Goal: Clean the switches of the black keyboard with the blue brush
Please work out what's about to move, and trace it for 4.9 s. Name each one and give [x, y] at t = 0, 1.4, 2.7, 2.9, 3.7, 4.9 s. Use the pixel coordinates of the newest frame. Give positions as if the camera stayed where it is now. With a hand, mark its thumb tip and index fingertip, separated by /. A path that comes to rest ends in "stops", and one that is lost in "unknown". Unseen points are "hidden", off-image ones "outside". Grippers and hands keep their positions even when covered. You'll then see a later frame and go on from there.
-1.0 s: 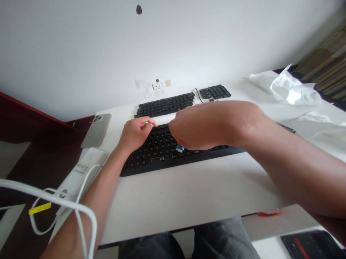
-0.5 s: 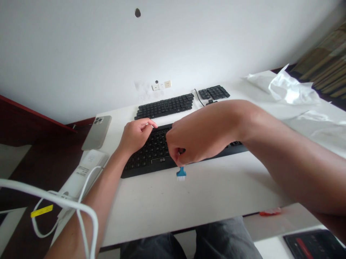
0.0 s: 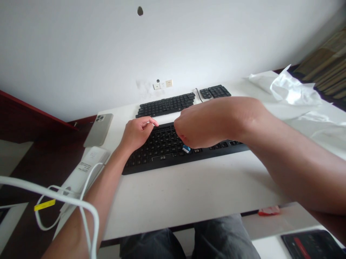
small blue brush with white bristles: [187, 147] hidden [203, 165] [202, 164] [202, 162] [203, 157]

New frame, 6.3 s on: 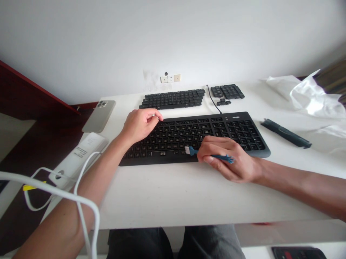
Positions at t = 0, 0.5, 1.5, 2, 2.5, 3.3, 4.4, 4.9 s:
small blue brush with white bristles: [210, 155] [219, 137] [213, 158] [215, 138] [212, 145] [213, 146] [209, 146] [207, 146]
right hand: [203, 159]/[201, 163] [214, 142]/[211, 151] [212, 158]/[212, 170] [212, 144]/[202, 148] [208, 153]/[198, 153] [207, 153]/[197, 152] [204, 153]/[194, 151] [203, 153]/[194, 151]

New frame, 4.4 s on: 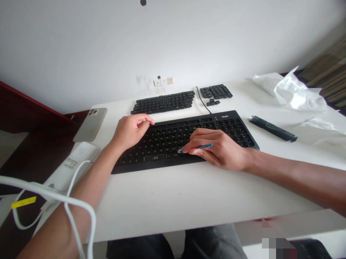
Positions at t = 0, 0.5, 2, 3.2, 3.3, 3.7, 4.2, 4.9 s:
right hand: [192, 155]/[183, 153] [191, 156]/[183, 153] [194, 152]/[189, 157] [194, 149]/[190, 155] [194, 150]/[190, 156] stops

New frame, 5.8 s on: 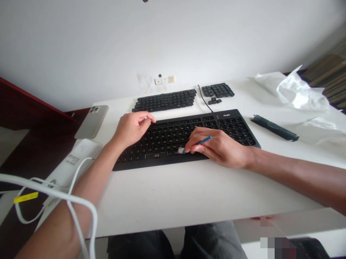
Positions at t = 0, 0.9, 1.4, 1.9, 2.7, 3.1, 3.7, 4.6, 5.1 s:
small blue brush with white bristles: [196, 144] [202, 143] [201, 142] [207, 133] [198, 133] [200, 136] stops
right hand: [195, 152]/[189, 155] [193, 150]/[187, 152] [192, 147]/[188, 152] [199, 138]/[196, 147] [196, 136]/[197, 145] stops

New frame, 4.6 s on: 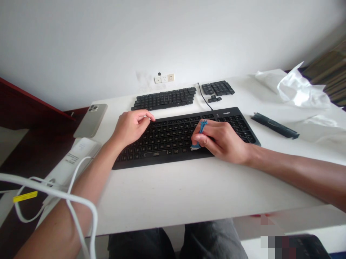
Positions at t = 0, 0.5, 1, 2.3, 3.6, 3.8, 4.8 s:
small blue brush with white bristles: [200, 134] [201, 134] [200, 135] [199, 133] [202, 128] [204, 128] [205, 128]
right hand: [196, 138]/[197, 146] [196, 136]/[196, 145] [195, 136]/[196, 144] [196, 134]/[197, 144] [196, 128]/[197, 139] stops

